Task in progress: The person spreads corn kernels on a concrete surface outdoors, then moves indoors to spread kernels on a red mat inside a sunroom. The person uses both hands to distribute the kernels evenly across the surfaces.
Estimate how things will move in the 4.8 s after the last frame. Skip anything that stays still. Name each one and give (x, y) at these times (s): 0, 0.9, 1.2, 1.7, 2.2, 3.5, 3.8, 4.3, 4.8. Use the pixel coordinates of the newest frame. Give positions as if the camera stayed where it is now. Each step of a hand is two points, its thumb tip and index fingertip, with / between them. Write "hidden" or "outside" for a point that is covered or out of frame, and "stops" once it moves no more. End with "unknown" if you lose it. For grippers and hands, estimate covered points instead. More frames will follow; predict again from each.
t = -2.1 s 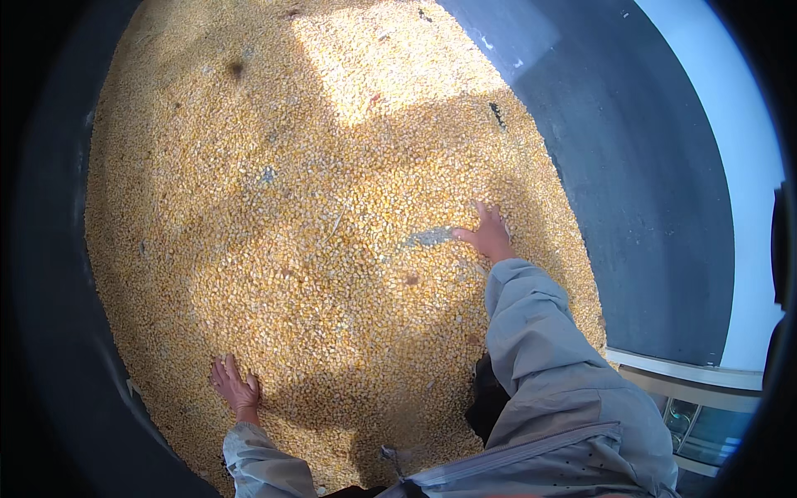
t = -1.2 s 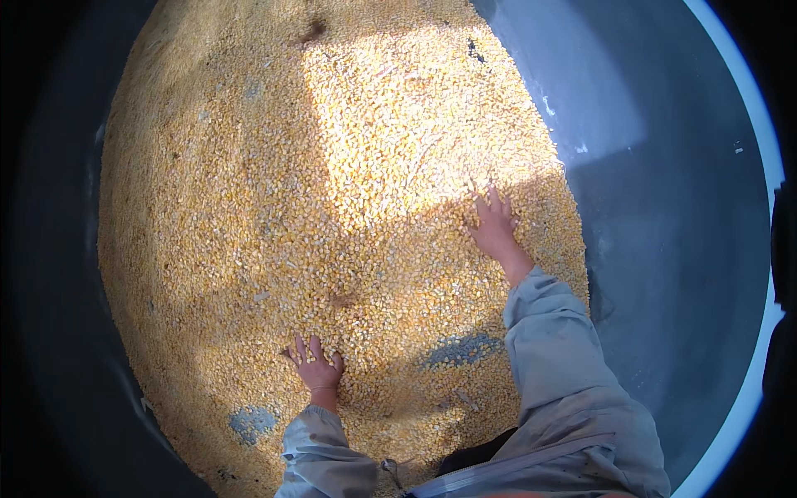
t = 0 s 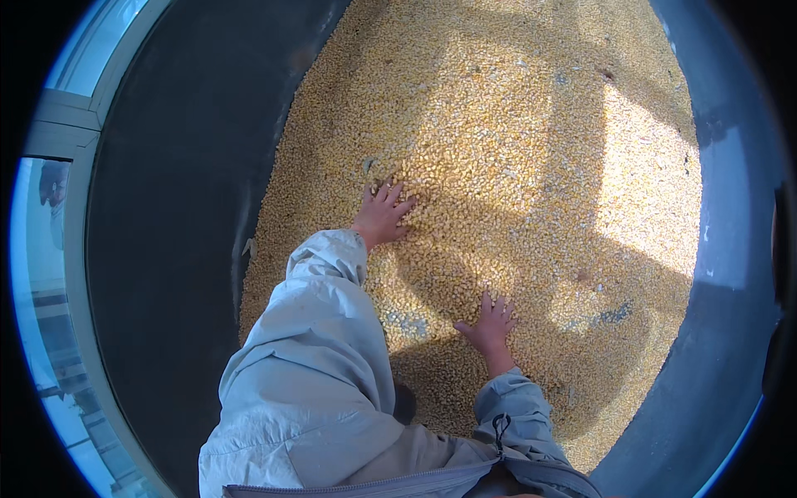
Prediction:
yellow corn kernels: (486, 224) (476, 210) (481, 205) (456, 189) (452, 197) (497, 192) (518, 175) (549, 162) (558, 166)
small pale corn husk scrap: (248, 247) (248, 247) (248, 247) (248, 247) (271, 231) hidden hidden hidden hidden
left hand: (408, 228)/(411, 196) (389, 245)/(387, 211) (316, 187)/(303, 169) (458, 216)/(466, 188) (283, 240)/(269, 231) (349, 205)/(345, 181) (434, 206)/(430, 187) (574, 213)/(563, 194) (554, 219)/(541, 202)
right hand: (460, 327)/(491, 296) (456, 324)/(498, 299) (452, 322)/(492, 301) (459, 328)/(503, 302) (470, 325)/(516, 297) (451, 317)/(478, 302) (505, 250)/(501, 246) (657, 220)/(669, 225) (588, 150)/(587, 137)

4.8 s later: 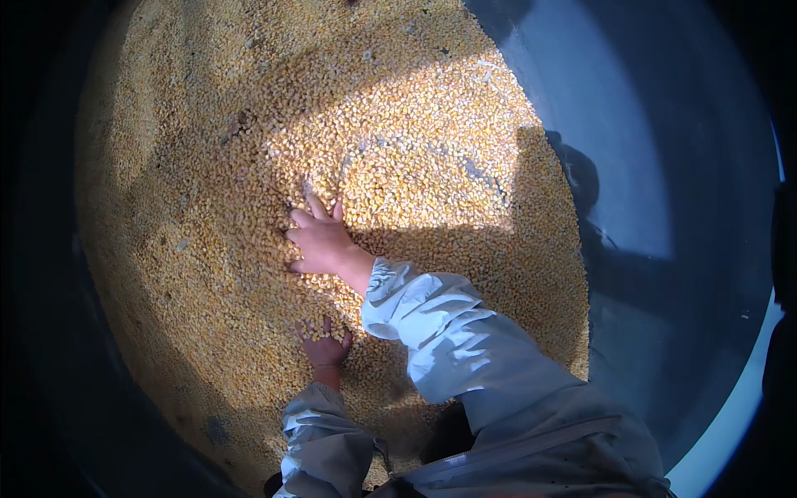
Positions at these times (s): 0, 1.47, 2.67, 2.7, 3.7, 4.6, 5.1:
yellow corn kernels: (324, 237) (249, 232) (185, 249) (178, 235) (187, 220) (243, 137) (257, 113)
left hand: (345, 329)/(323, 319) (164, 359)/(148, 354) (169, 366)/(158, 355) (173, 369)/(163, 358) (209, 398)/(192, 387) (249, 187)/(238, 170) (259, 214)/(246, 191)
right hand: (301, 269)/(295, 240) (257, 337)/(266, 293) (321, 308)/(333, 292) (320, 310)/(330, 294) (224, 376)/(203, 362) (350, 104)/(387, 76) (286, 42)/(314, 33)

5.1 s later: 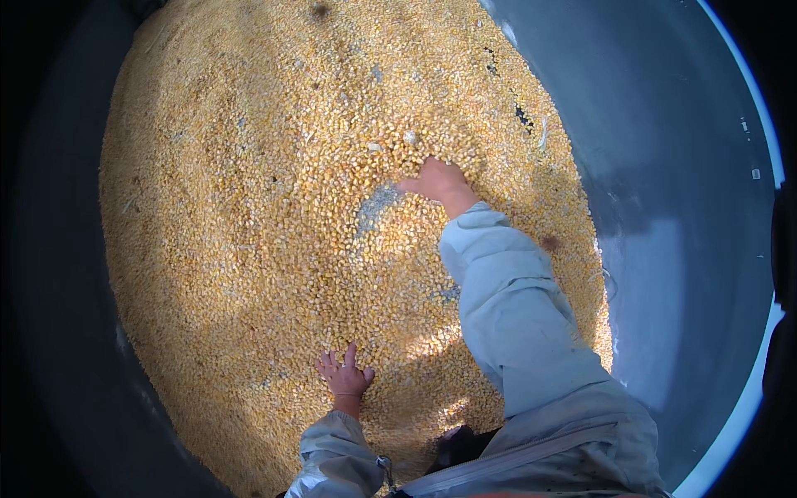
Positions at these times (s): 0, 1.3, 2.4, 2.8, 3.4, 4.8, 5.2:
yellow corn kernels: (342, 237) (269, 233) (250, 157) (251, 142) (277, 130) (240, 119) (229, 112)
left hand: (368, 367)/(352, 343) (223, 387)/(198, 373) (248, 175)/(245, 157) (236, 211)/(231, 188) (244, 233)/(237, 215) (160, 306)/(145, 302) (141, 233)/(125, 233)
right hand: (403, 193)/(426, 175) (402, 348)/(416, 308) (283, 302)/(299, 294) (289, 311)/(306, 302) (272, 160)/(289, 154) (390, 86)/(385, 55) (307, 140)/(331, 112)

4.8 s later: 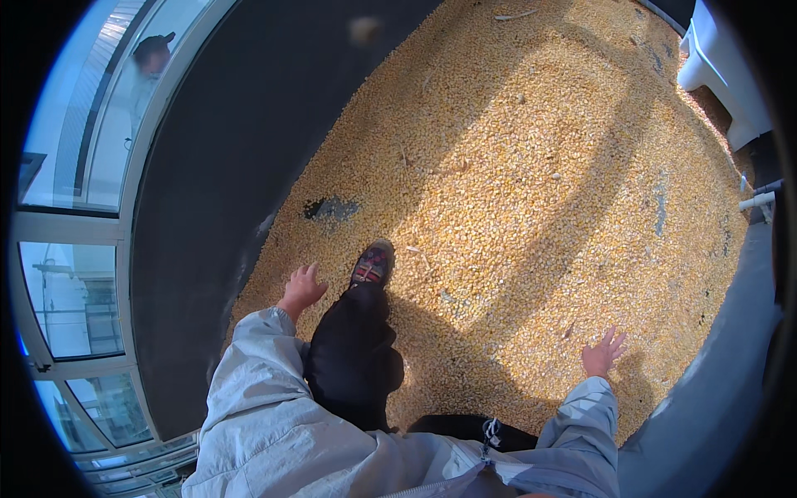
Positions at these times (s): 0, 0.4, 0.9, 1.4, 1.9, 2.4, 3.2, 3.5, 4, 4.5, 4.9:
yellow corn kernels: (511, 212) (511, 191) (537, 177) (541, 181) (554, 180) (562, 162) (572, 122) (569, 111) (564, 123) (537, 119) (526, 133)
left hand: (325, 287)/(315, 262) (357, 192)/(344, 167) (479, 178)/(475, 172) (475, 189)/(468, 177) (474, 209)/(475, 193) (463, 215)/(462, 199) (561, 142)/(544, 143) (566, 144)/(547, 147) (568, 142)/(547, 146) (574, 89)/(566, 90) (439, 66)/(420, 62)
right hand: (589, 347)/(616, 325) (517, 329)/(548, 326) (482, 237)/(499, 245) (491, 187)/(516, 192) (557, 251)/(586, 273) (535, 168)/(549, 171) (617, 113)/(625, 105) (621, 59)/(636, 62) (578, 74)/(575, 59) (607, 136)/(622, 120) (614, 140)/(628, 118)

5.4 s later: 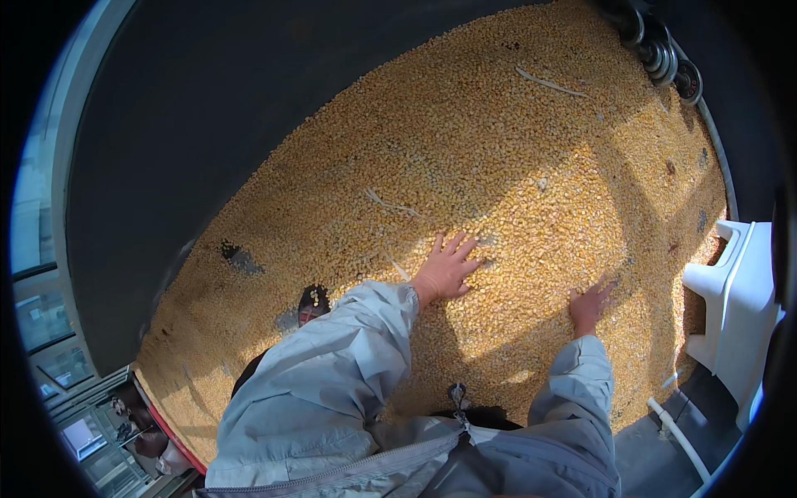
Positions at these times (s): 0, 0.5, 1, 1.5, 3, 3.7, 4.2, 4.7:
yellow corn kernels: (455, 212) (411, 237) (267, 386) stops
left hand: (465, 286)/(479, 260) (278, 268)/(274, 247) (252, 456)/(253, 449) (221, 485)/(234, 478) outside outside outside (196, 496)/(199, 494)
right hand: (572, 291)/(603, 279) (479, 351)/(482, 319) (558, 420)/(571, 394) unknown

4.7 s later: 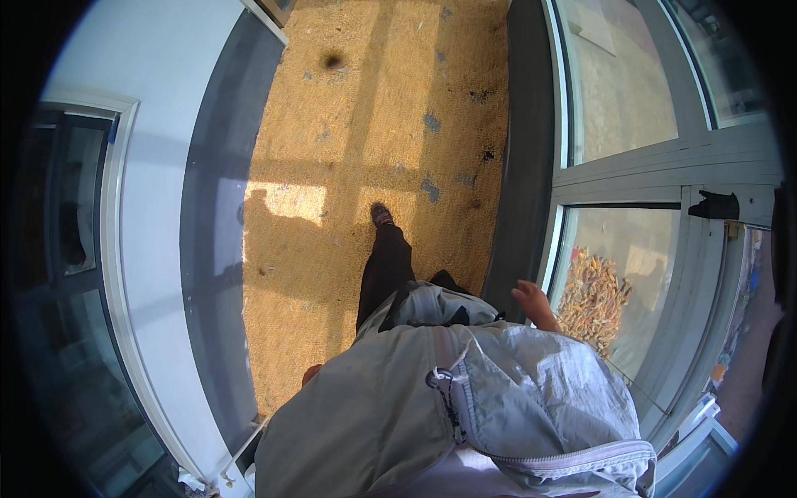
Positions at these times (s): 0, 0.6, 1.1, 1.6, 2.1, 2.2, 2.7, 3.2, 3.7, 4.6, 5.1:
left hand: (324, 362)/(326, 363) (274, 228)/(271, 233) (359, 48)/(357, 50) (306, 95)/(307, 99) (344, 113)/(343, 118) (341, 96)/(340, 102) outside outside outside outside outside
right hand: (515, 291)/(520, 282) (495, 191)/(503, 190) (504, 196)/(511, 201) (537, 76)/(541, 82) (522, 26)/(527, 32) (521, 18)/(527, 25) outside/(514, 2) outside outside outside outside

